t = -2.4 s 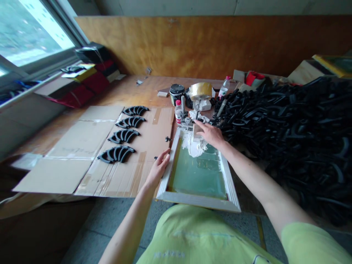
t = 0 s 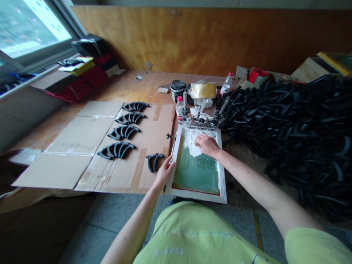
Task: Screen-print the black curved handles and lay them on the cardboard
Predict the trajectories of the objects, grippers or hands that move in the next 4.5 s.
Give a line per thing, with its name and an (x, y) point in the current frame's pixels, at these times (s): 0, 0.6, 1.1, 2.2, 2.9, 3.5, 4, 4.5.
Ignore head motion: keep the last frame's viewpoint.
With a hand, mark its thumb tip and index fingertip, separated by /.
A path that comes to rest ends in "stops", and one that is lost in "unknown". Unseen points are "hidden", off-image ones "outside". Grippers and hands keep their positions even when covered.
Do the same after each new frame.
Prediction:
screen-printing frame with green mesh: (197, 163) (198, 164) (219, 128) (206, 134) (212, 126) (199, 163) stops
small wooden squeegee: (196, 139) (196, 143) (202, 114) (202, 114) (202, 114) (202, 114) (200, 153) (199, 142)
black curved handle: hidden hidden (202, 150) hidden hidden (144, 168) stops
black curved handle: hidden hidden hidden (234, 152) (202, 150) hidden hidden hidden
left hand: (174, 163)/(172, 156) (175, 162)/(172, 155) (162, 123)/(171, 121) unknown
right hand: (200, 144)/(197, 145) (198, 146)/(195, 142) (216, 143)/(216, 138) (230, 159)/(228, 154) (202, 153)/(201, 150) (220, 135)/(221, 126) (205, 153)/(201, 154) (200, 144)/(196, 139)

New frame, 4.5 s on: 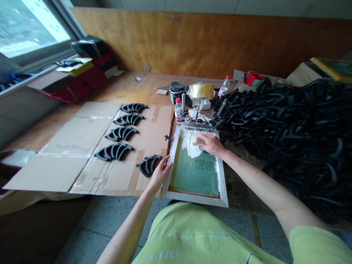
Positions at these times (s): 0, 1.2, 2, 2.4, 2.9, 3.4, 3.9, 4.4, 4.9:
screen-printing frame with green mesh: (196, 164) (214, 132) (200, 159) (195, 164) (196, 164) (204, 152) (212, 130) stops
small wooden squeegee: (197, 143) (202, 121) (202, 121) (197, 137) (196, 153) (200, 116) stops
black curved handle: hidden (231, 159) hidden hidden hidden hidden (185, 162) (130, 180) (127, 179)
left hand: (172, 163)/(170, 157) (138, 172)/(141, 183) (163, 146)/(171, 146) (172, 163)/(170, 157) (172, 163)/(171, 158) (163, 137)/(170, 137) (185, 160)/(190, 164) (131, 179)/(136, 188) (136, 178)/(135, 180)
right hand: (198, 146)/(194, 140) (234, 162)/(230, 158) unknown

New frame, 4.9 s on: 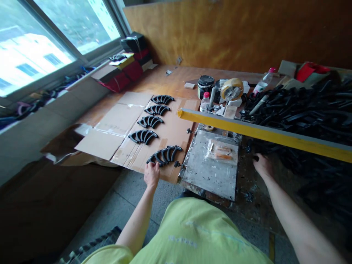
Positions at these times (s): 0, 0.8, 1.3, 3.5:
screen-printing frame with green mesh: (250, 131) (250, 131) (250, 131) (215, 165)
small wooden squeegee: (230, 112) (230, 112) (230, 112) (226, 126)
black curved handle: (151, 161) (149, 157) (146, 154) (123, 155)
black curved handle: (256, 158) (221, 151) (218, 150) hidden
left hand: (158, 163)/(156, 164) (167, 156)/(165, 154) (168, 157)/(166, 154) (195, 154)/(191, 147)
right hand: (254, 159)/(255, 155) (230, 155)/(222, 150) (183, 156)/(180, 153) (232, 132)/(231, 123)

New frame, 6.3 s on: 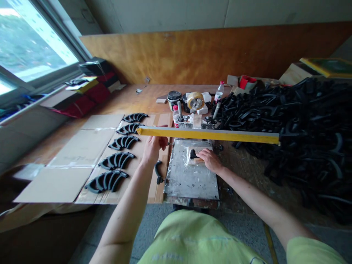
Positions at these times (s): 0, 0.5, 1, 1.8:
screen-printing frame with green mesh: (203, 133) (200, 152) (196, 169) (204, 146)
small wooden squeegee: (197, 121) (196, 133) (198, 151) (196, 123)
right hand: (200, 159)/(194, 157) (202, 136)/(201, 128) (200, 154)/(198, 156) (220, 132)/(220, 131)

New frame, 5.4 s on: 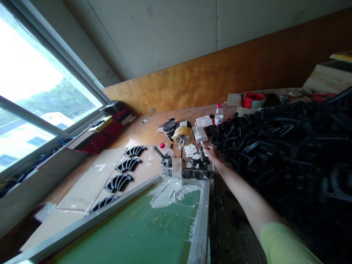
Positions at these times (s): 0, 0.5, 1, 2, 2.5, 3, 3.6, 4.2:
clear plastic bottle with red cap: (164, 152) (164, 152) (164, 152) (169, 148) (171, 146) (130, 174) (182, 247) (186, 239)
white tissue: hidden hidden (215, 166) outside outside outside outside outside

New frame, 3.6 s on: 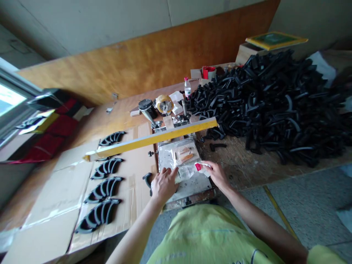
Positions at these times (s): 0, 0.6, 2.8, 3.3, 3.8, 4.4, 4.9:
clear plastic bottle with red cap: (186, 172) (187, 167) hidden (148, 126) stops
white tissue: (205, 169) (205, 169) (202, 169) (176, 170) (179, 171) hidden hidden
left hand: (174, 182)/(177, 170) (175, 171)/(180, 163) unknown
right hand: (203, 166)/(201, 163) (207, 164)/(203, 161) (201, 169)/(199, 166) (183, 178)/(173, 175) (188, 178)/(177, 176) (208, 137)/(205, 136) (196, 125)/(195, 124)

